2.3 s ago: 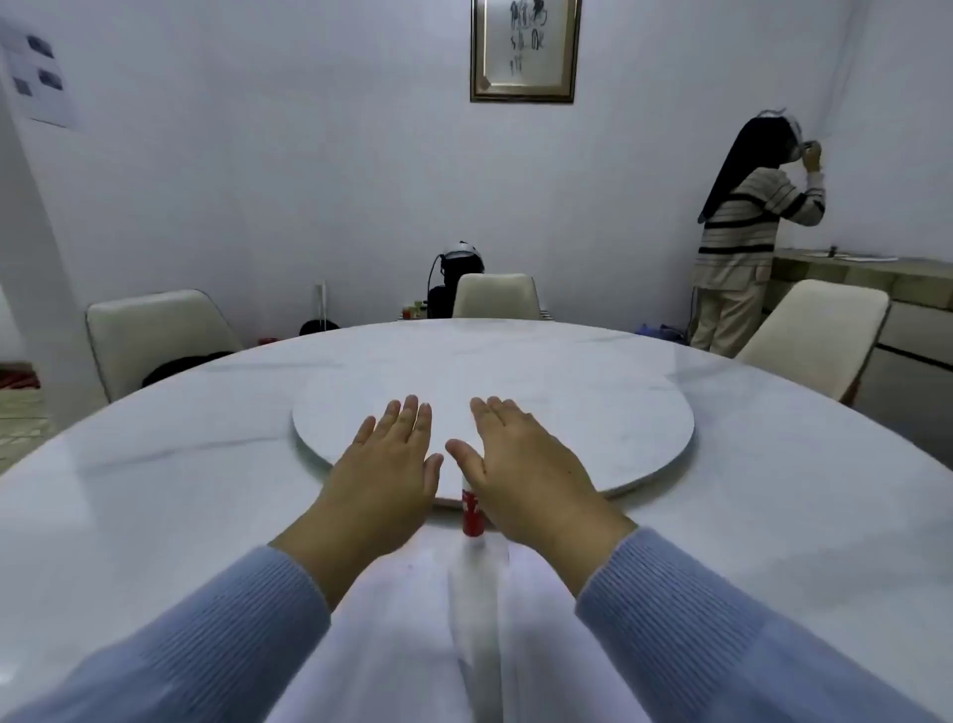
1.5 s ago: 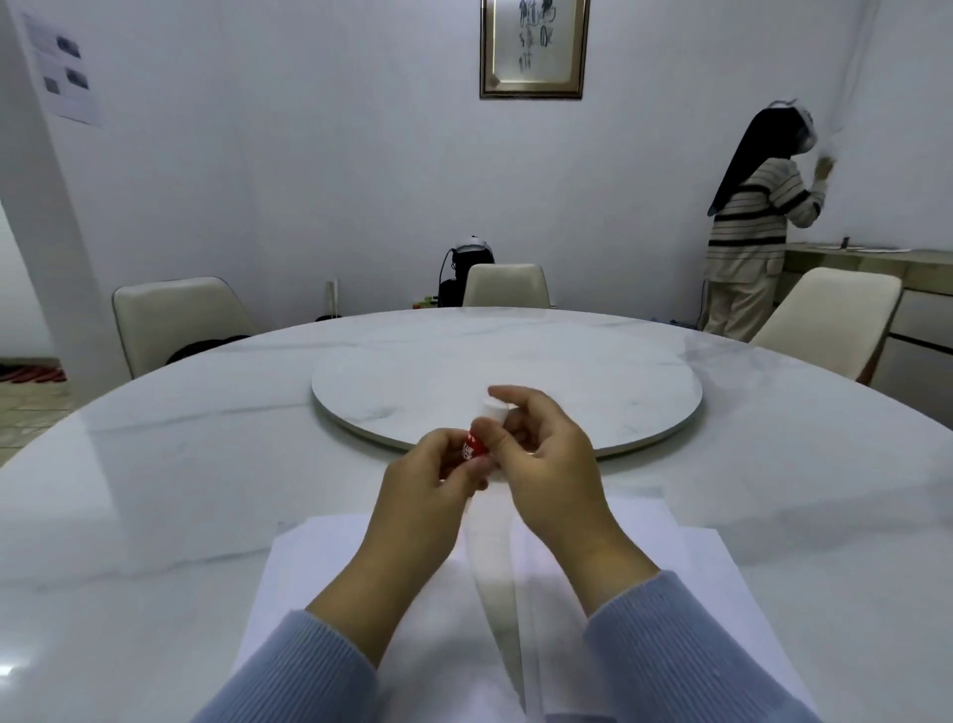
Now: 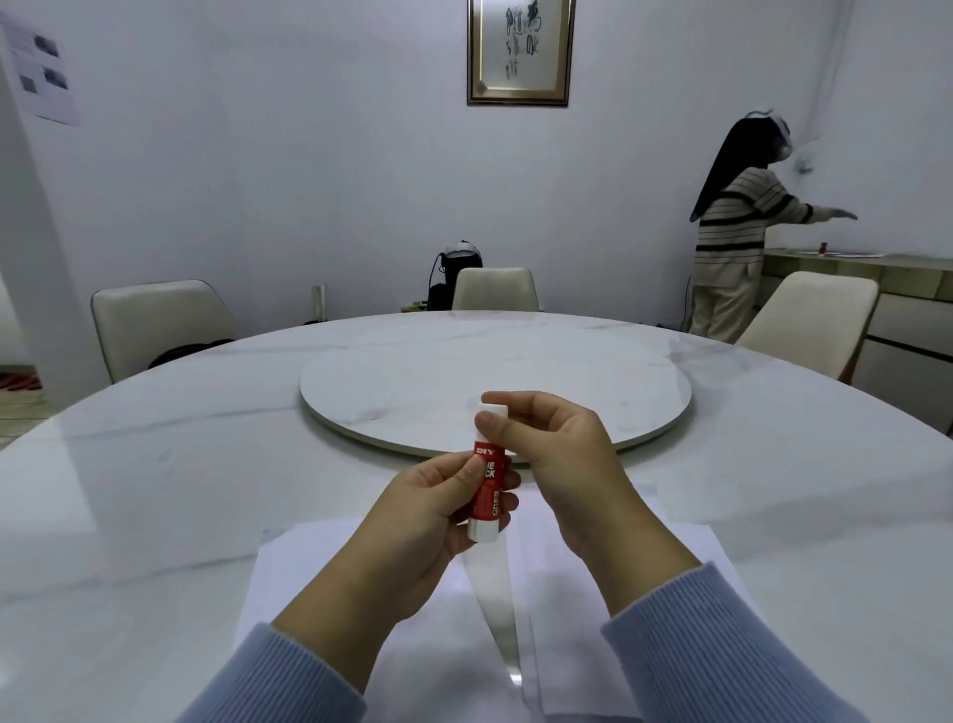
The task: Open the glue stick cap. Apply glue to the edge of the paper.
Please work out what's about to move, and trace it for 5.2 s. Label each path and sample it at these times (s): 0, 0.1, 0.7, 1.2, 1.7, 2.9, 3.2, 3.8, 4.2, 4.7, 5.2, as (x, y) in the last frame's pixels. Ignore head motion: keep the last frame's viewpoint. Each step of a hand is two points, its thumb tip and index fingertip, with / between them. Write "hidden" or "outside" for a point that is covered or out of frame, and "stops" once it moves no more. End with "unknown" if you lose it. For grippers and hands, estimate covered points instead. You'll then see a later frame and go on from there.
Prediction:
red and white glue stick: (488, 479) (486, 475) (437, 442) (433, 444) (437, 444) (447, 439) (450, 441) (451, 441) (525, 421) (533, 430) (528, 431)
small white glue cap: (494, 414) (498, 400) (497, 471) (493, 483) stops
white paper sheet with torn corner: (395, 634) (395, 634) (395, 634) (395, 634) (395, 634) (395, 634) (395, 634) (395, 634) (395, 634) (359, 625) (326, 605)
left hand: (480, 457)/(511, 460) (477, 455)/(509, 459) (425, 429)/(448, 421) (428, 433)/(434, 417) (433, 433)/(440, 425) (439, 425)/(450, 414) (439, 428)/(456, 418) (438, 427)/(452, 417) (419, 451)/(405, 458) (410, 567)/(376, 491) (369, 534)/(344, 460)
right hand: (479, 414)/(481, 397) (488, 395)/(490, 377) (499, 463)/(495, 458) (511, 447)/(497, 427) (444, 478)/(437, 484) (486, 448)/(440, 505) (473, 459)/(442, 497) (487, 450)/(432, 499) (534, 430)/(518, 447) (554, 428)/(553, 457) (547, 428)/(547, 456)

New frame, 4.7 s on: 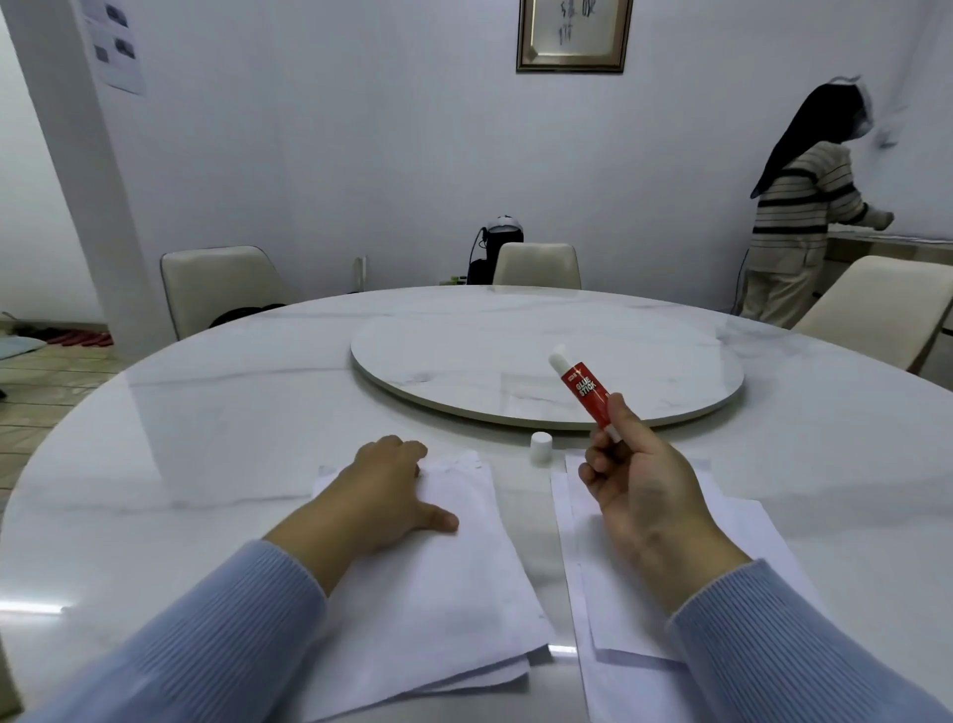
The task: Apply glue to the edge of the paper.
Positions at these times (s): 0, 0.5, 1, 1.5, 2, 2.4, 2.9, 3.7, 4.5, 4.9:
red and white glue stick: (587, 394) (582, 394) (597, 391) (536, 437) (517, 469) (514, 587) (618, 402) (518, 474) (583, 430) (524, 443)
white paper sheet with torn corner: (410, 566) (381, 545) (425, 543) (410, 572) (410, 575) (410, 575) (411, 593) (396, 581) (425, 585) (425, 594)
left hand: (460, 516)/(427, 446) (420, 485)/(397, 416) (474, 436)/(487, 392) (479, 517)/(489, 465) (473, 512)/(487, 467) (473, 512)/(486, 467) (471, 562)/(458, 488) (496, 554)/(478, 482) (478, 579)/(471, 502) (461, 585)/(459, 491)
right hand: (609, 393)/(607, 421) (601, 393)/(601, 419) (615, 384)/(602, 398) (541, 425)/(534, 429) (512, 461)/(512, 477) (507, 567)/(490, 571) (636, 385)/(620, 388) (517, 467)/(513, 479) (590, 413)/(585, 427) (524, 443)/(515, 431)

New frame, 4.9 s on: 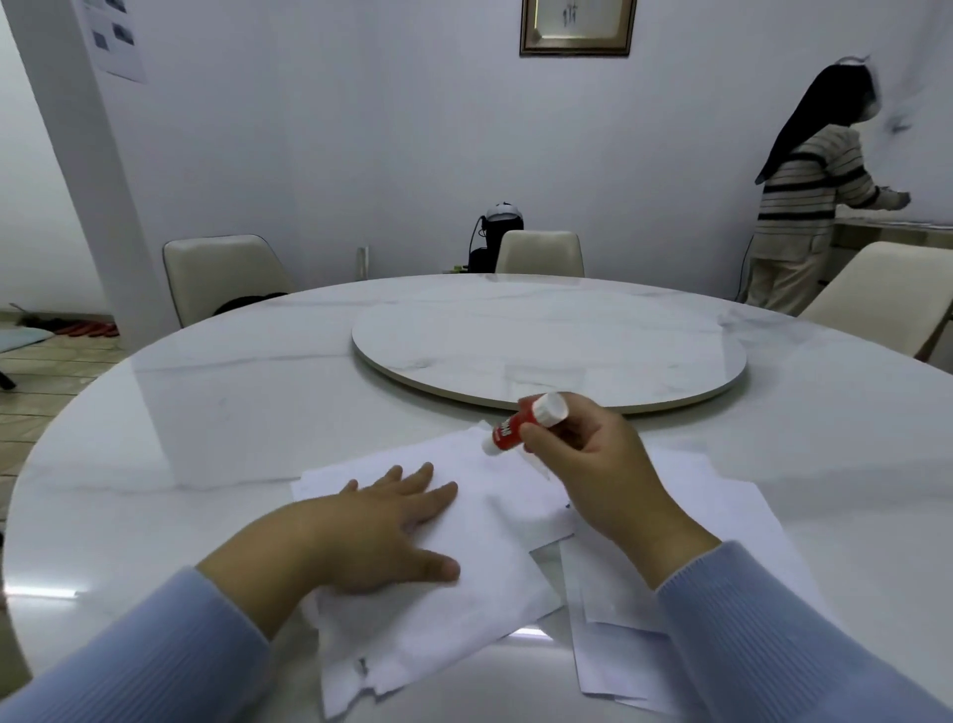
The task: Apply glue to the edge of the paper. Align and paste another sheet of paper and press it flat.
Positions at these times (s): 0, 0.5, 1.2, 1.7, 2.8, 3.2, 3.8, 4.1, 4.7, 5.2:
red and white glue stick: (523, 425) (464, 451) (530, 427) (546, 442) (515, 550) (614, 358) (505, 395) stops
white paper sheet with torn corner: (424, 574) (411, 573) (375, 571) (355, 592) (380, 563) (364, 597) stops
white paper sheet: (663, 537) (663, 537) (663, 537) (663, 537) (663, 537) (663, 537) (663, 537) (663, 537) (718, 549) (726, 550)
left hand: (460, 565)/(458, 474) (454, 527)/(446, 461) (421, 550)/(453, 477) (477, 591)/(473, 488) (460, 532)/(477, 474) (452, 561)/(472, 491) (464, 565)/(478, 488) (464, 564)/(480, 489) (482, 543)/(495, 479) (484, 543)/(491, 479)
right hand: (522, 425)/(513, 413) (460, 450)/(453, 433) (540, 404)/(521, 428) (557, 415)/(526, 421) (500, 519)/(503, 535) (598, 375)/(597, 356) (495, 422)/(510, 396) (566, 404)/(576, 368) (673, 518)/(635, 422) (687, 520)/(668, 439)

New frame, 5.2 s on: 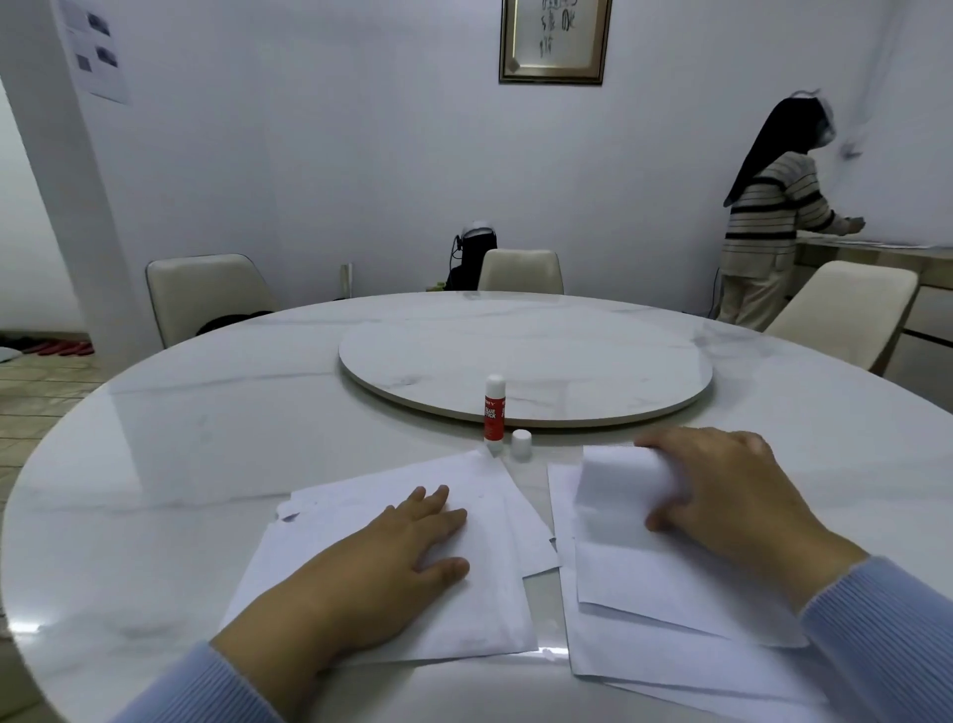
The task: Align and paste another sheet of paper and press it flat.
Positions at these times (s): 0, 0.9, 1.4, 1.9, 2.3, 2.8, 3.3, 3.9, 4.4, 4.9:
white paper sheet: (677, 544) (434, 447) (389, 514) (372, 554) (376, 565) (373, 564) (372, 564) (372, 565) (372, 565) (371, 581)
left hand: (467, 549)/(474, 489) (311, 495)/(320, 396) (256, 581)/(285, 516) (263, 582)/(281, 565) (255, 624)/(276, 571) (238, 625)/(272, 576) (237, 635)/(269, 577) (237, 639)/(264, 576) (239, 634)/(265, 573) (275, 595)/(315, 536)
right hand: (653, 523)/(635, 448) (461, 430)/(513, 379) (470, 516)/(470, 450) (454, 537)/(447, 525) (450, 558)/(454, 546) (450, 567)/(452, 552) (448, 568)/(450, 547) (450, 569)/(450, 550) (451, 569)/(451, 550) (458, 550)/(453, 475)

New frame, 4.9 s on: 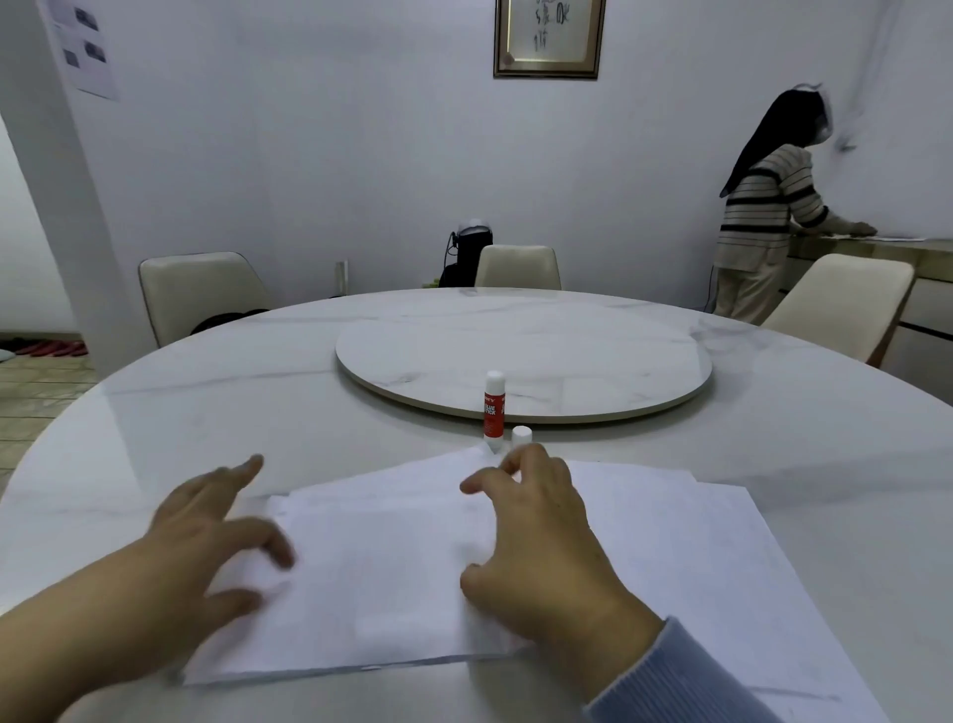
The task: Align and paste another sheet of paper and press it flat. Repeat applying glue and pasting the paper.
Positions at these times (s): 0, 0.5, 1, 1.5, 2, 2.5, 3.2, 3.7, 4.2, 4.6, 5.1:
red and white glue stick: (494, 410) (494, 410) (494, 410) (494, 410) (494, 410) (494, 410) (490, 409) (505, 347) (492, 419) (477, 432) (505, 478)
white paper sheet with torn corner: (392, 583) (392, 583) (392, 583) (392, 583) (382, 559) (637, 328) (596, 408) stops
white paper sheet: (372, 581) (392, 580) (392, 580) (392, 580) (382, 555) (637, 325) (596, 406) stops
left hand: (275, 596)/(314, 536) (368, 547)/(361, 482) (344, 540)/(322, 482) (339, 539)/(300, 484) (233, 482)/(229, 457) (391, 568)/(400, 517) (348, 540)/(376, 498) (347, 539)/(375, 485) (461, 491)/(446, 448) (454, 487)/(448, 445) (462, 491)/(452, 446)
right hand: (460, 549)/(454, 473) (420, 534)/(450, 477) (445, 534)/(472, 480) (442, 533)/(465, 451) (463, 491)/(475, 383) (682, 373)/(684, 328) (483, 412)/(524, 403) (486, 349)/(493, 347) (473, 430)/(490, 426) (468, 441)/(476, 443) (501, 483)/(497, 480)

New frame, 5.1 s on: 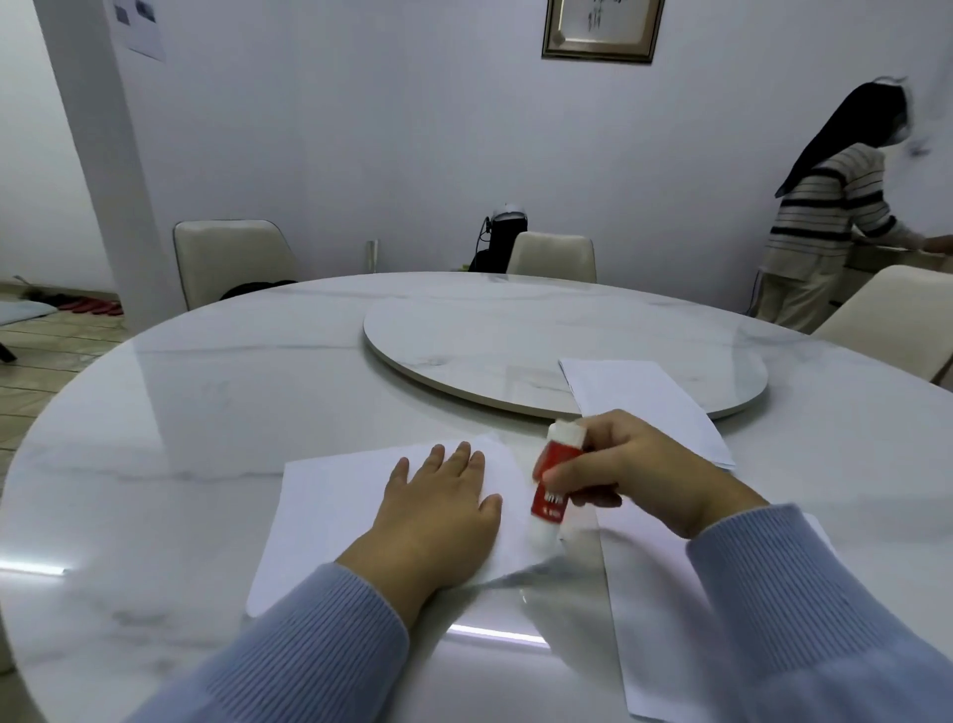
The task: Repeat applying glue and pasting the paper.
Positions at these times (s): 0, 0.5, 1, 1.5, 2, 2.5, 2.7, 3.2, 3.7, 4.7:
red and white glue stick: (554, 482) (560, 422) (555, 419) (575, 420) (571, 415) (526, 415) (500, 438) (563, 556) (572, 434) (532, 450)
white paper sheet: (405, 522) (414, 552) (411, 563) (420, 551) (442, 623) (446, 608) (445, 606) (445, 606) (420, 620) (366, 574)
left hand: (495, 488)/(484, 438) (525, 550)/(531, 478) (495, 622)/(534, 561) (466, 584)/(436, 473) (484, 683)/(518, 571) (485, 511)/(468, 450) (461, 497)/(465, 446) (460, 496)/(463, 448) (483, 527)/(441, 454) (483, 520)/(479, 462)
right hand: (545, 486)/(538, 482) (561, 399)/(534, 420) (551, 396)/(534, 412) (568, 398)/(550, 413) (566, 394)/(558, 404) (513, 405)/(513, 407) (482, 441)/(484, 434) (540, 555)/(511, 540) (570, 409)/(550, 420) (510, 431)/(509, 430)

